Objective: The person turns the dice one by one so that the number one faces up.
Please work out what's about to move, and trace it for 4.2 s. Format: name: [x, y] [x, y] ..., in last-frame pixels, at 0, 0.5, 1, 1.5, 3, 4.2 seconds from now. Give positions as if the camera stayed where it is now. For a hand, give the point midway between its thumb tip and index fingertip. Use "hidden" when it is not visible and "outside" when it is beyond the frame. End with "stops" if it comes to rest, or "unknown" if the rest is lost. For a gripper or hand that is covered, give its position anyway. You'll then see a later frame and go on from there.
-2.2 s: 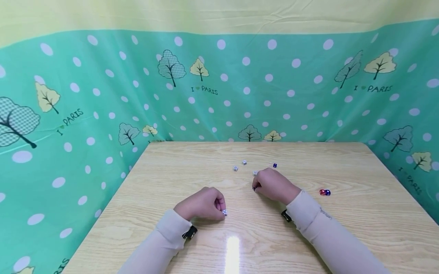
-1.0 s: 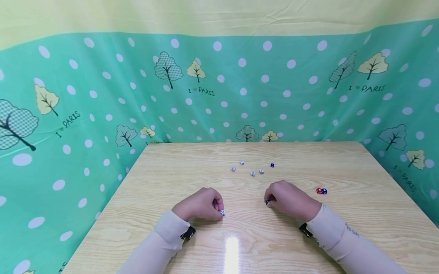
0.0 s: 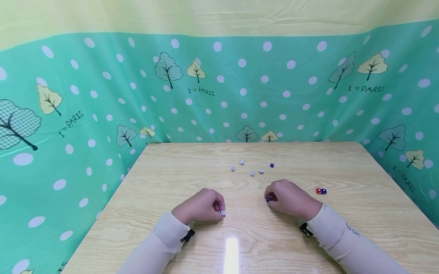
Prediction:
white die: [223, 213] [221, 202] stops
left hand: [218, 217] [217, 207] stops

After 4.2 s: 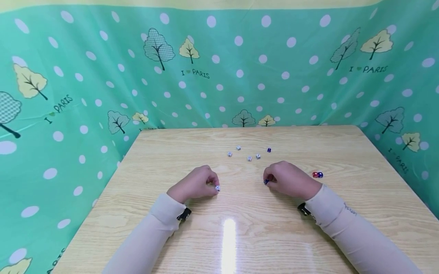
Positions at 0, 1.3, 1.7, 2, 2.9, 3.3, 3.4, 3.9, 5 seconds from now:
dark blue die: [266, 181] [268, 181] [268, 181] [269, 181] [268, 181] [269, 181] [269, 181] [269, 182] [282, 178]
right hand: [265, 185] [267, 186] [267, 185] [267, 184] [267, 184] [268, 185] [268, 185] [268, 185] [281, 182]

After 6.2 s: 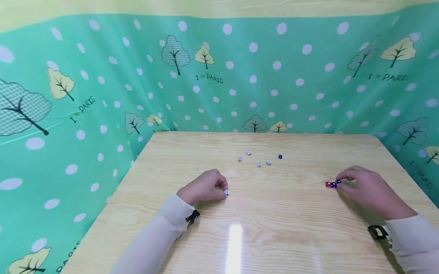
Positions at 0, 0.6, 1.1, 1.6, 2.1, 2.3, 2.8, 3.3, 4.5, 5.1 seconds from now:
white die: [260, 164] [260, 164] [260, 164] [260, 164] [260, 164] [260, 164] [260, 164] [259, 164] [267, 183] [278, 197]
right hand: [336, 185] [338, 188] [337, 188] [335, 188] [311, 177] [295, 175] [270, 166] [258, 166] [266, 186] [277, 202]

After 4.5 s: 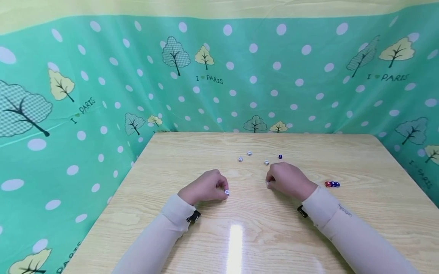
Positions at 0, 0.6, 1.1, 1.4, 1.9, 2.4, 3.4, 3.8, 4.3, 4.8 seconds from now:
white die: [268, 183] [278, 197] [282, 203] [284, 205] [285, 204] [284, 204] stops
right hand: [266, 186] [277, 202] [280, 208] [282, 211] [282, 208] stops

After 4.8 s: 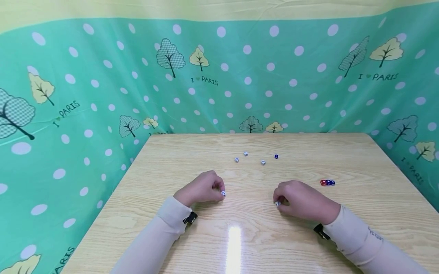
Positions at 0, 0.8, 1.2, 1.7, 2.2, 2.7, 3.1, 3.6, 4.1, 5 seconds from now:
white die: [277, 203] [277, 197] [278, 194] [279, 195] [281, 195] [280, 195] [281, 195] [287, 188] [299, 178] [312, 176]
right hand: [276, 207] [277, 201] [277, 199] [279, 199] [280, 199] [279, 198] [280, 198] [285, 191] [298, 180] [310, 178]

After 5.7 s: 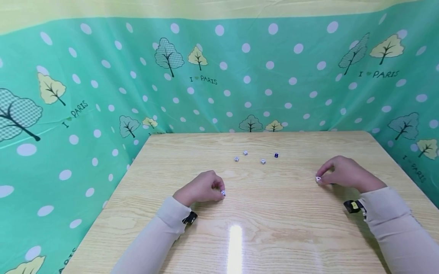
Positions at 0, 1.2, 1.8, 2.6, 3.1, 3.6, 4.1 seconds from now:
right hand: [316, 182] [321, 184] [318, 182] [298, 172] [288, 164] [280, 160] [276, 157]

